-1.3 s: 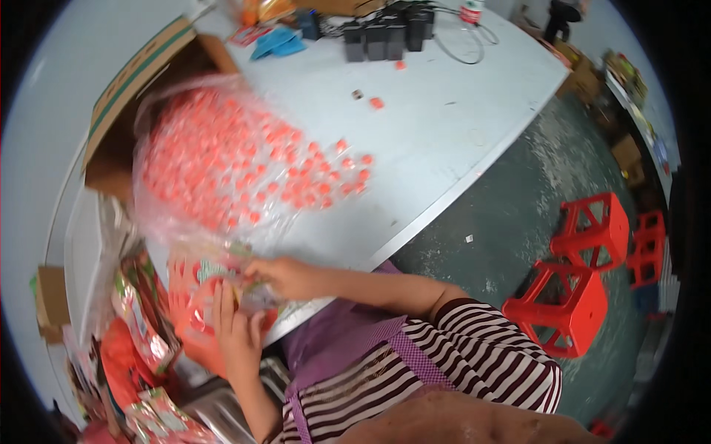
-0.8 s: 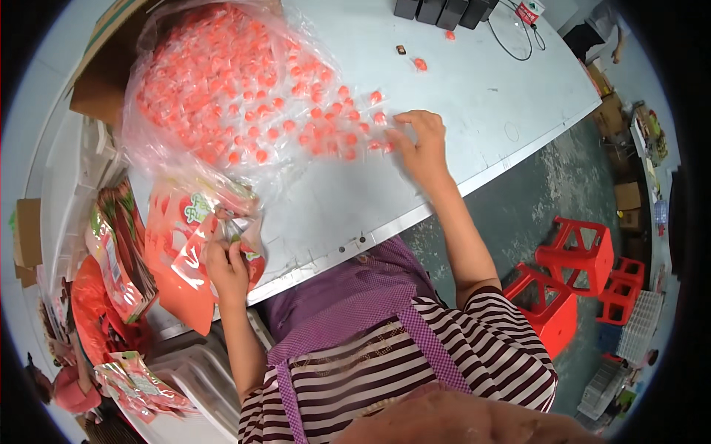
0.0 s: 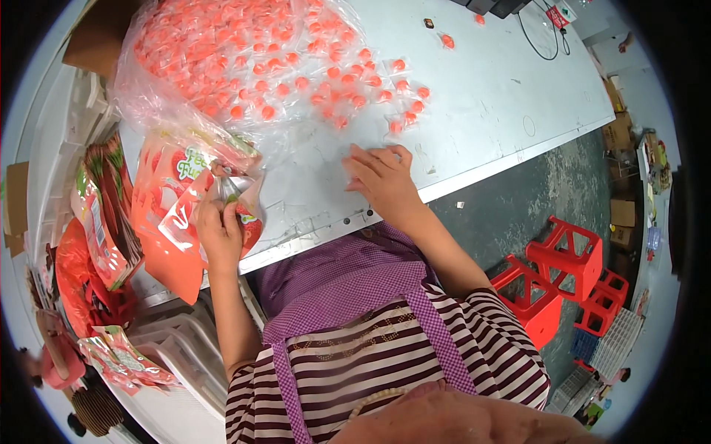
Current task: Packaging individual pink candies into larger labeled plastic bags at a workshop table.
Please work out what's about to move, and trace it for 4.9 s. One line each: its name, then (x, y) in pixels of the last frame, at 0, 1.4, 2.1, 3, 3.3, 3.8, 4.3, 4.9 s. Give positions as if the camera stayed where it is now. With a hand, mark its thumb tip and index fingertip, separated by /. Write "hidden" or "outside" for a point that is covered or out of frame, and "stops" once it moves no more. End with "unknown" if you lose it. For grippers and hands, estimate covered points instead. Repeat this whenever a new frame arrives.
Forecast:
handful of wrapped pink candies: (358, 172) (360, 162) (345, 171) (336, 182) (339, 182) (344, 178) stops
right hand: (353, 186)/(348, 160) (386, 113)/(387, 93) (347, 180)/(350, 148) (332, 174)/(325, 144) (340, 171)/(332, 141) (349, 153)/(346, 127) (354, 142)/(348, 118) (382, 90)/(380, 72)

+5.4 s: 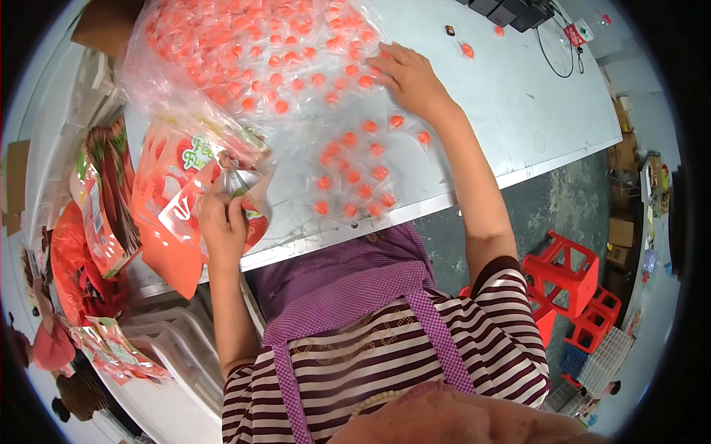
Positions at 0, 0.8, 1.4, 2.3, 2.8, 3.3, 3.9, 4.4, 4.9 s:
pink printed candy pouch: (209, 203) (211, 206) (210, 205) (210, 205) (223, 209) (227, 215) (220, 224) (241, 245) (261, 257)
handful of wrapped pink candies: hidden (384, 128) (377, 136) (378, 145) (395, 154) (330, 152) (282, 194) (271, 236) (270, 249)
handful of wrapped pink candies: (352, 175) (352, 175) (347, 178) (343, 178) (333, 188) stops
left hand: (236, 198)/(228, 201) (238, 200)/(229, 200) (235, 198)/(230, 196) (238, 199)/(231, 198) (250, 211)/(239, 208) (278, 210)/(269, 206) (276, 214)/(266, 210) (267, 256)/(259, 248) (257, 272)/(253, 258)
right hand: (383, 75)/(376, 61) (377, 172)/(366, 124) (382, 213)/(357, 145) (376, 205)/(363, 156) (389, 161)/(394, 155) (327, 112)/(336, 110) (278, 181)/(276, 178) (290, 312)/(273, 245) (313, 314)/(278, 261)

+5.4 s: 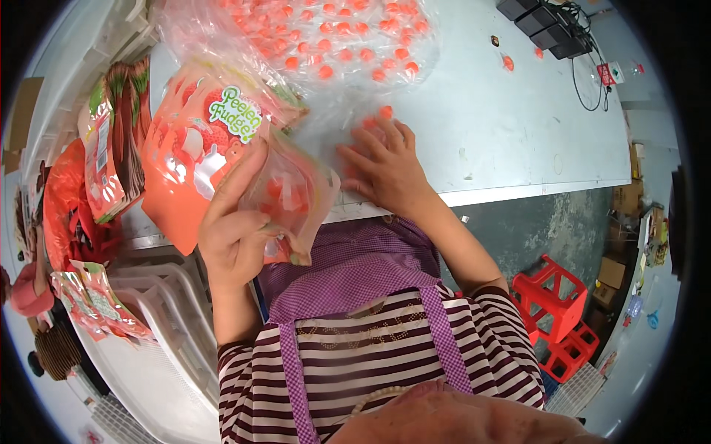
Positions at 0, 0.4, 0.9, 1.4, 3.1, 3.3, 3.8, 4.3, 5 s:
pink printed candy pouch: (283, 200) (285, 176) (280, 175) (277, 190) (298, 219) (304, 231) (305, 255) (322, 195) (328, 218)
handful of wrapped pink candies: (370, 142) (373, 157) (415, 121) (335, 154) hidden hidden hidden hidden hidden
left hand: (278, 221)/(268, 219) (300, 180)/(299, 183) (311, 178)/(305, 175) (315, 176)/(311, 175) (293, 216)/(294, 209) (314, 228)/(310, 223) (340, 240)/(345, 227) (323, 219)/(320, 171) (283, 235)/(270, 213)
right hand: (349, 190)/(340, 152) (362, 159)/(361, 147) (424, 93)/(418, 95) (348, 128)/(343, 138) (324, 277)/(323, 218) (346, 255)/(333, 221) (360, 255)/(338, 241) (358, 215)/(342, 196) (376, 208)/(374, 191)

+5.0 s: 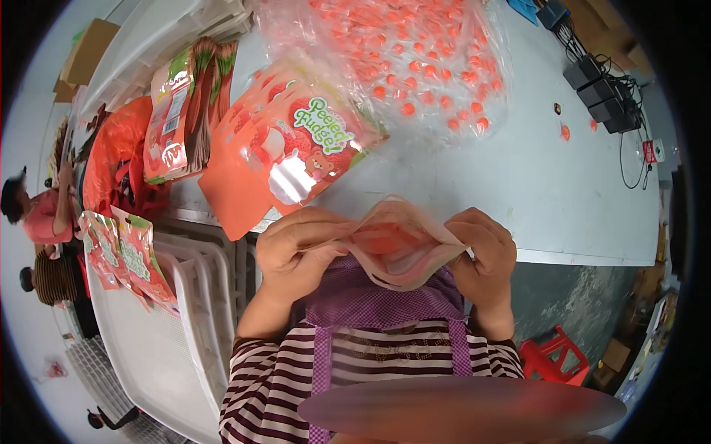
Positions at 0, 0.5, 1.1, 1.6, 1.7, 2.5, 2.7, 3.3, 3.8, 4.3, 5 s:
pink printed candy pouch: (394, 244) (391, 254) (401, 266) (392, 268) (388, 274) (379, 267) (362, 263) (56, 293) (96, 245) stops
left hand: (350, 249)/(345, 225) (348, 261)/(341, 240) (377, 271)/(360, 245) (368, 280)/(359, 258) (371, 284)/(369, 265) (348, 284)/(344, 274) (324, 294)/(316, 261) (82, 306)/(85, 295) (99, 253)/(90, 253) (93, 262)/(88, 264) (321, 203)/(309, 170)
right hand: (435, 246)/(439, 230) (439, 261)/(444, 242) (433, 275)/(439, 255) (427, 259)/(439, 241) (426, 273)/(432, 258) (426, 260)/(430, 257) (427, 249)/(429, 247) (444, 236)/(435, 222) (413, 237)/(410, 235) (418, 229)/(413, 229) (359, 188)/(347, 163)

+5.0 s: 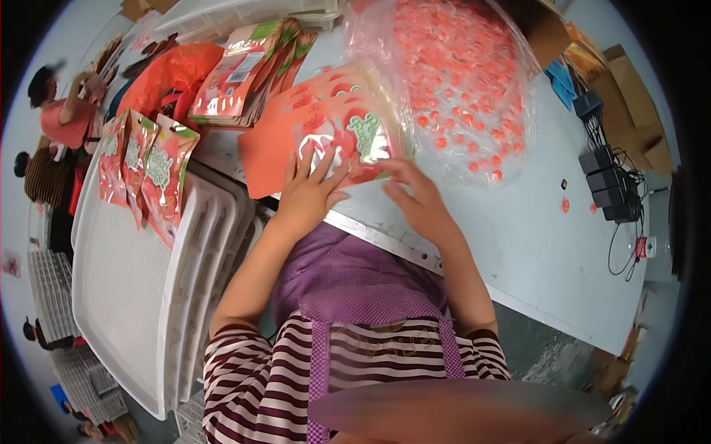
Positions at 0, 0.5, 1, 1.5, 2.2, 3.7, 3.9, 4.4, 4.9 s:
pink printed candy pouch: (347, 142) (341, 143) (342, 132) (346, 137) (345, 131) (284, 158) stops
pink printed candy pouch: hidden hidden hidden hidden (400, 153) (378, 156) (380, 165) (367, 168) (351, 163)
left hand: (343, 196)/(344, 163) (309, 190)/(319, 180) (303, 169)/(321, 161) (290, 153)/(304, 143) (308, 137)/(301, 114) (366, 188)/(362, 183) (377, 214)/(402, 210) (372, 203)/(358, 198) (369, 168)/(353, 170)
right hand: (384, 189)/(381, 166) (385, 136)/(396, 130) (390, 137)/(392, 136) (391, 155)/(394, 163) (390, 174)/(392, 173) (416, 196)/(432, 200) (411, 205)/(428, 208) (421, 202)/(425, 189) (468, 187)/(484, 163)

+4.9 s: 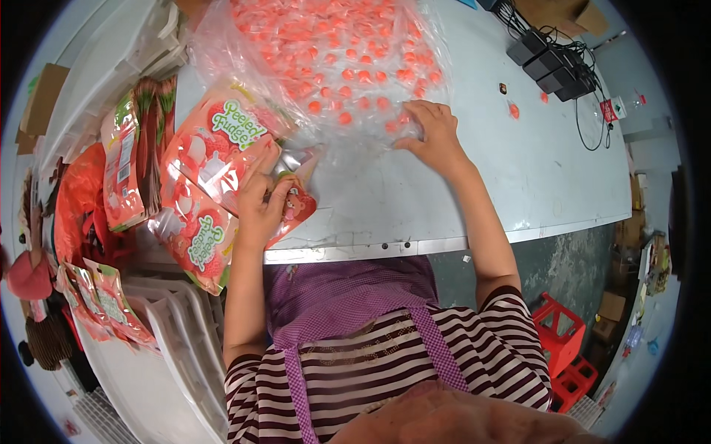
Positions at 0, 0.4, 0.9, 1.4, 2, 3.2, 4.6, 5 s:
group of wrapped pink candies: (398, 120) (393, 138) (379, 179) (379, 179) (378, 173) (383, 169) stops
right hand: (399, 143)/(403, 109) (393, 152)/(393, 137) (366, 122)/(361, 108) (351, 135)/(347, 118) (366, 157)/(365, 146) (370, 141)/(368, 130) (340, 82)/(341, 70) (350, 106)/(351, 96)

